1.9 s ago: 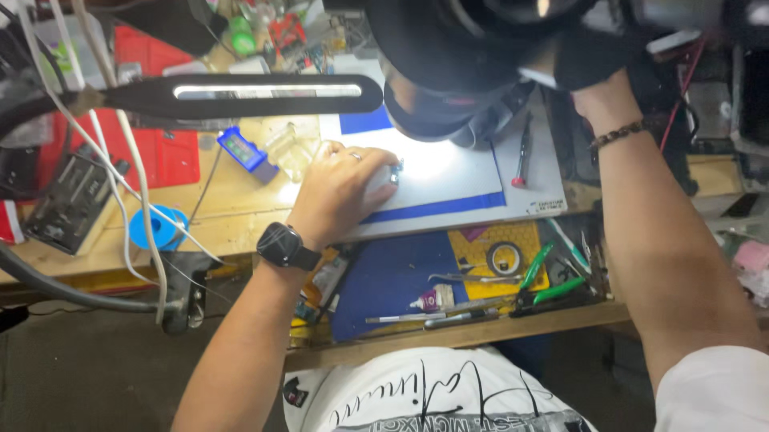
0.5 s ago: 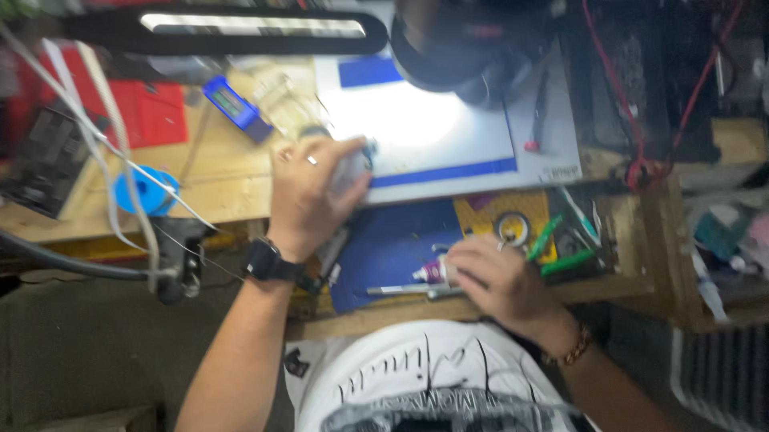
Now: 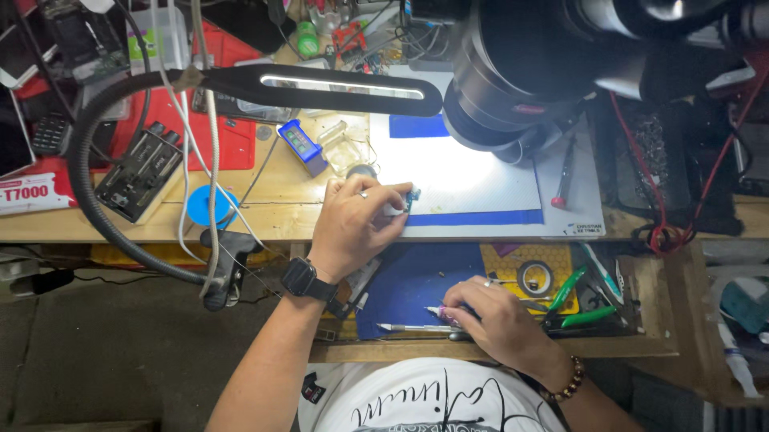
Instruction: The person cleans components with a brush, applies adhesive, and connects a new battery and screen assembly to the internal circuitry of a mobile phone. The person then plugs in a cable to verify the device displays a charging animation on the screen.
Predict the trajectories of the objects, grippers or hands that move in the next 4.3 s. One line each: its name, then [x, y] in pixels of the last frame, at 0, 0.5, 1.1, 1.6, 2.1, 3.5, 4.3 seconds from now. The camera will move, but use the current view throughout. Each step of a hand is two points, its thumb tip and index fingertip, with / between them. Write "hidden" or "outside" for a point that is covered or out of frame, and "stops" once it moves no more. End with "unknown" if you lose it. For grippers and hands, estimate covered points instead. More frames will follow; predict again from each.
small purple and white tube with nozzle: [453, 313] [462, 311] [452, 210] stops
right hand: [446, 314]/[452, 304] [449, 320]/[458, 302] [442, 215]/[443, 203] [436, 213]/[437, 202] stops

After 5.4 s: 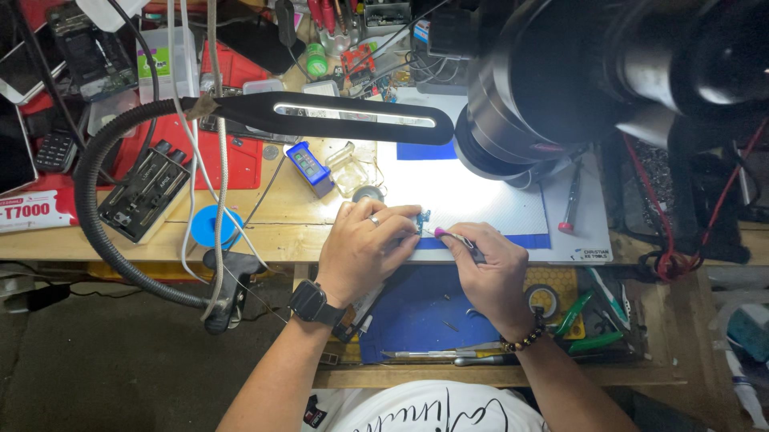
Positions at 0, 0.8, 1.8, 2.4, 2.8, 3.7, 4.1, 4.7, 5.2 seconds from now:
small purple and white tube with nozzle: [459, 240] [459, 242] [490, 330] stops
soldering iron with green grip: hidden hidden hidden hidden outside [538, 246] [533, 250] [545, 234] [554, 232]
small blue circuit board: [422, 221] [422, 222] [433, 219] [443, 223] [450, 202] [470, 185] hidden hidden hidden
left hand: [415, 242]/[407, 238] [414, 241]/[407, 237] [423, 239]/[425, 222] [438, 240]/[439, 210] [445, 219]/[446, 197] [467, 196]/[463, 188] [462, 200]/[464, 182] [475, 193]/[471, 184] [473, 195]/[472, 183]
right hand: [445, 237]/[448, 230] [443, 239]/[448, 231] [597, 263]/[598, 247] [630, 50]/[631, 45] outside [499, 220]/[508, 212] [498, 226]/[504, 216] [515, 213]/[524, 208] [515, 206]/[521, 201]

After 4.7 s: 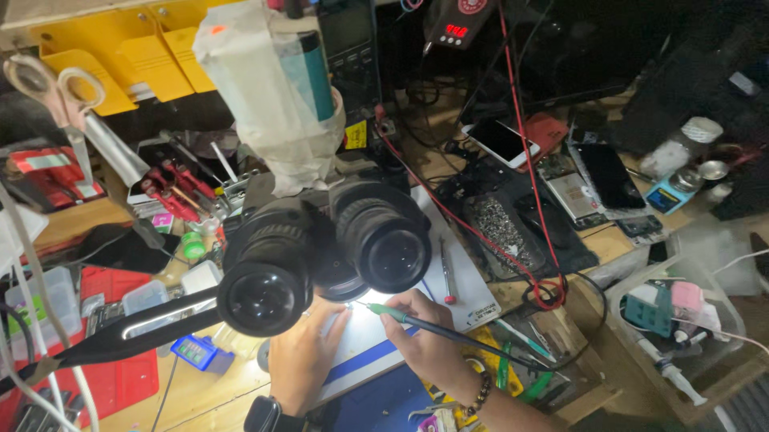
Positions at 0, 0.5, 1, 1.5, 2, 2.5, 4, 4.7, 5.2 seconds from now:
soldering iron with green grip: [417, 322] [422, 316] [420, 307] [418, 314] [413, 310] [422, 307] stops
left hand: [346, 316]/[339, 309] [346, 318]/[340, 308] [346, 311]/[334, 300] [332, 327]/[329, 323] [339, 319]/[331, 308] stops
right hand: [384, 317]/[390, 308] [381, 311]/[385, 303] [379, 305]/[384, 303] [367, 318]/[366, 306] [366, 310]/[373, 307] [376, 308]/[378, 295] stops

